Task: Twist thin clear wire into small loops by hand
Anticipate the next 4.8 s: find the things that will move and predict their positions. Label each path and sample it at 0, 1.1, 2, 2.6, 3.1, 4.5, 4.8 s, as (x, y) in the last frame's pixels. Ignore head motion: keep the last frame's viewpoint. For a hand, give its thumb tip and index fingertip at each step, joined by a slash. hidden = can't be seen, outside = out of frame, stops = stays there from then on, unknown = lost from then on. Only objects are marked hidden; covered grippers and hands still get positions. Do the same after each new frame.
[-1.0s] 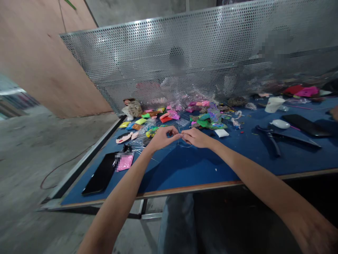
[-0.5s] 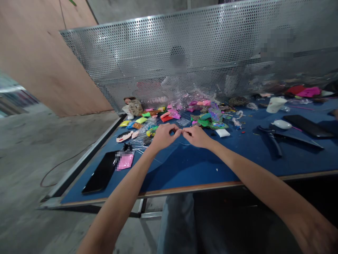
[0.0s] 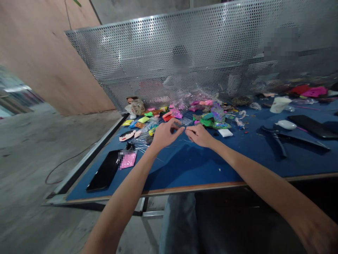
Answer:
thin clear wire: (185, 131) (186, 131) (186, 128) (186, 131) (187, 131) (185, 137) (184, 139)
left hand: (183, 129)/(181, 126) (183, 133)/(186, 132) (185, 129)/(185, 128) (184, 130)/(185, 128) (186, 131)/(185, 129) (187, 143)/(186, 135) (186, 137)/(185, 136)
right hand: (187, 131)/(192, 139) (187, 133)/(192, 139) (188, 128)/(187, 130) (188, 131)/(187, 132) (188, 131)/(188, 132) (186, 134)/(188, 135) (185, 134)/(187, 135)

